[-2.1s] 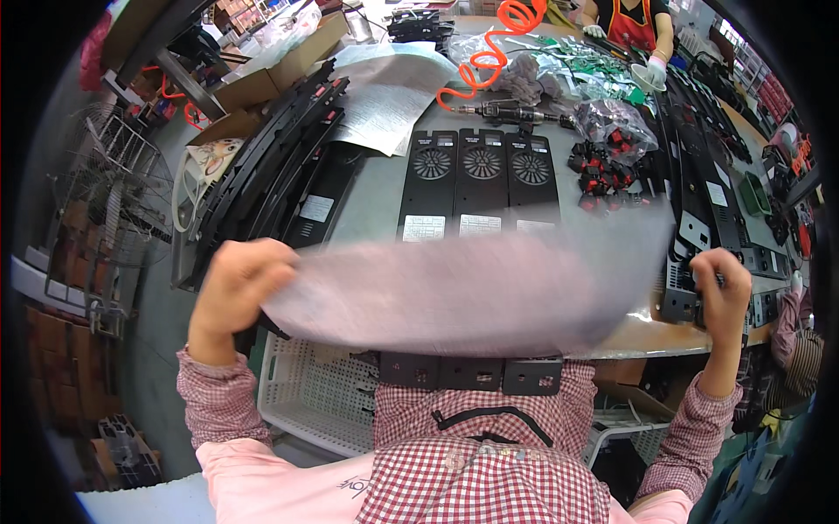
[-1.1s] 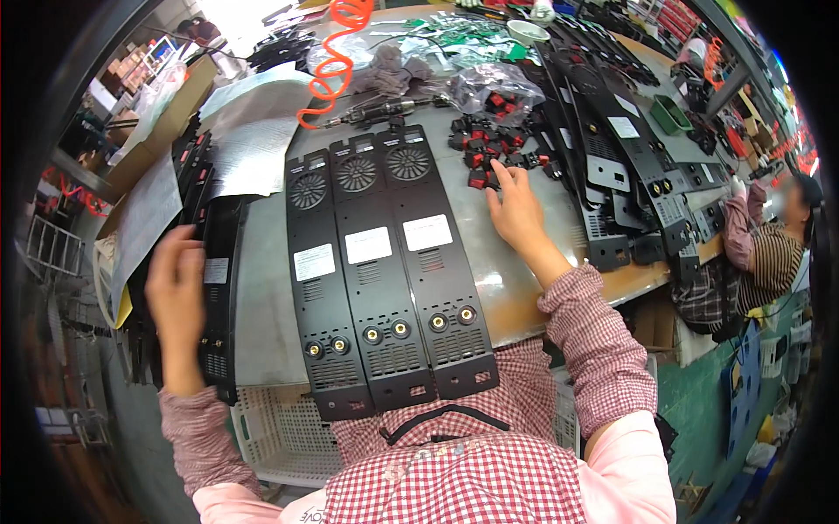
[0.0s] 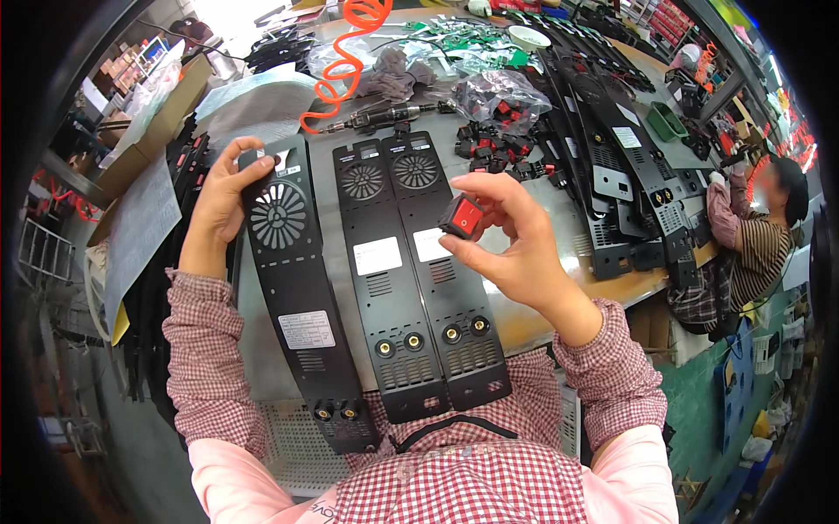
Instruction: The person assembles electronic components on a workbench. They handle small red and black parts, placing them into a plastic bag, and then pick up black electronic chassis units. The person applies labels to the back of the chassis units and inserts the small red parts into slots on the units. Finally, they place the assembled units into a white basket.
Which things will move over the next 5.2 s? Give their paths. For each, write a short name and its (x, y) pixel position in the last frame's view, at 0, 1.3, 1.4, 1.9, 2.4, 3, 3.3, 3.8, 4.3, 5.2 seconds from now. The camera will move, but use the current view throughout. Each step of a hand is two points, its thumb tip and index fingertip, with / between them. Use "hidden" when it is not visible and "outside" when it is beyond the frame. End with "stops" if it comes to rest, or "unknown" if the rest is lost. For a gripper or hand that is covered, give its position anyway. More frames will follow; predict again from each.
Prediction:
black chassis panel: (299, 304) (309, 392) (311, 384) (316, 391) (269, 280) (290, 278) stops
black chassis panel: (378, 258) (378, 258) (378, 258) (378, 258) (378, 258) (378, 258) (378, 254) (347, 252) hidden hidden
red and black rocker switch: (461, 217) (345, 259) (347, 250) (321, 249) (265, 137) (291, 152) (302, 158) stops
red and black rocker switch: hidden hidden hidden hidden (486, 171) (458, 176) (441, 177) (398, 147) (317, 54) (294, 52)
left hand: (270, 160)/(264, 147) (298, 251)/(292, 229) (317, 271)/(293, 244) (300, 264)/(270, 241) (249, 164)/(245, 163) (368, 177)/(342, 148) (377, 176)/(342, 148) (300, 102)/(287, 92) (267, 52)/(280, 56) (280, 59)/(263, 64)
right hand: (448, 242)/(455, 194) (355, 289)/(324, 229) (343, 279)/(334, 193) (312, 265)/(315, 225) (484, 184)/(484, 157) (451, 191)/(453, 156) (437, 198)/(439, 160) (402, 172)/(397, 127) (348, 68)/(314, 24) (298, 49)/(302, 23)

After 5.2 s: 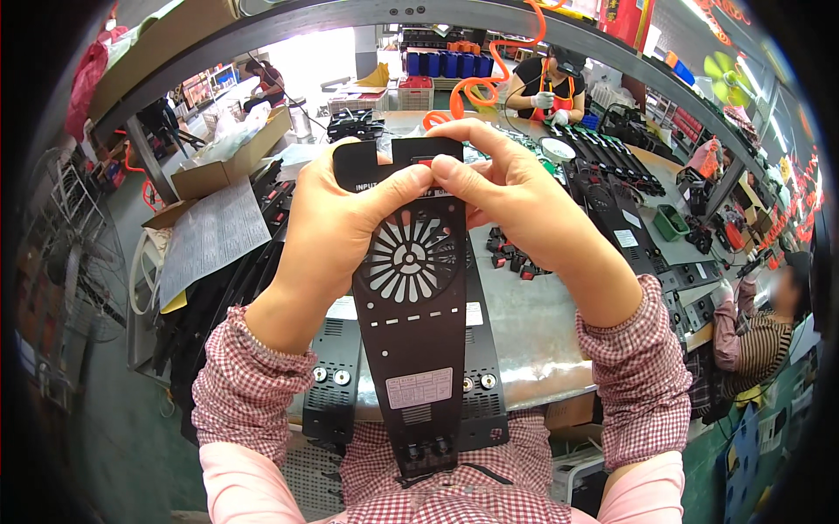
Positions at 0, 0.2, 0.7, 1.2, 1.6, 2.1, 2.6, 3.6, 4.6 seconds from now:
black chassis panel: (417, 338) (418, 336) (435, 294) (395, 310) stops
black chassis panel: (476, 316) (476, 316) (476, 316) (476, 316) (464, 314) (480, 286) (541, 275) (519, 331) (466, 310)
red and black rocker switch: (426, 165) (424, 166) (432, 167) (402, 227) hidden hidden hidden hidden hidden
red and black rocker switch: hidden hidden hidden (525, 269) (524, 265) (518, 243) (557, 201) (552, 170) (456, 159)
left hand: (425, 170)/(409, 165) (427, 173)/(413, 166) (410, 218)/(399, 206) (383, 239)/(367, 215) (456, 254)/(432, 229) (439, 197)/(432, 187) (476, 135)/(477, 134) (540, 171)/(532, 159) (442, 158)/(443, 163)
right hand: (431, 166)/(425, 144) (433, 163)/(427, 146) (460, 159)/(464, 139) (526, 281)/(530, 261) (519, 270)/(519, 261) (512, 256)/(521, 227) (532, 213)/(542, 180) (551, 188)/(556, 123) (476, 336)/(466, 301)

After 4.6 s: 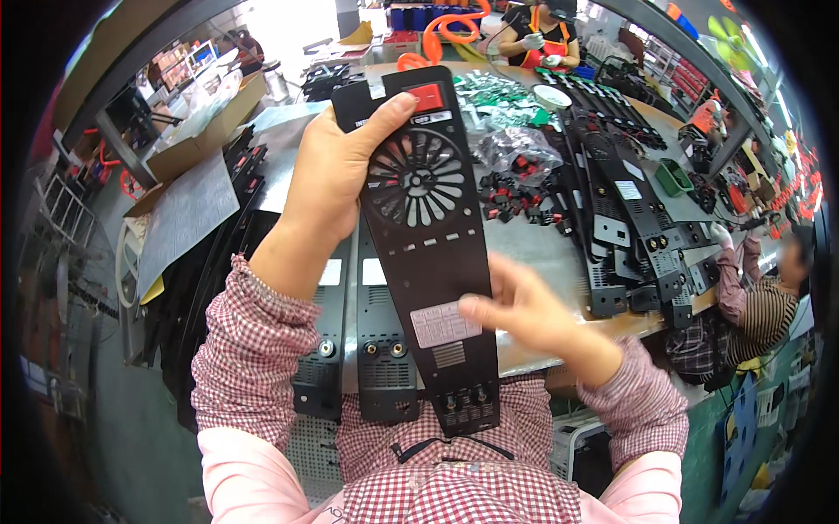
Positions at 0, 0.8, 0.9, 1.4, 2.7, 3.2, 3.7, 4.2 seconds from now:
black chassis panel: (329, 278) (312, 275) (315, 271) (375, 259) (532, 252) (656, 167) (640, 156) (633, 158)
black chassis panel: (435, 275) (383, 276) (385, 275) hidden hidden hidden hidden hidden
red and black rocker switch: hidden (331, 177) (333, 172) (380, 156) (552, 87) hidden hidden hidden
red and black rocker switch: (425, 98) (389, 172) (391, 172) hidden hidden hidden hidden hidden
left hand: (407, 97)/(412, 105) (299, 295)/(307, 283) (301, 294)/(310, 283) (358, 295)/(349, 277) (475, 287)/(467, 233) (625, 185)/(615, 166) (625, 164)/(609, 160) (613, 176)/(579, 154)
right hand: (460, 300)/(450, 259) (401, 268)/(404, 260) (403, 269)/(408, 260) (389, 277)/(410, 265) (489, 305)/(531, 278) (645, 304)/(651, 286) (665, 240)/(663, 238) (658, 242)/(661, 237)

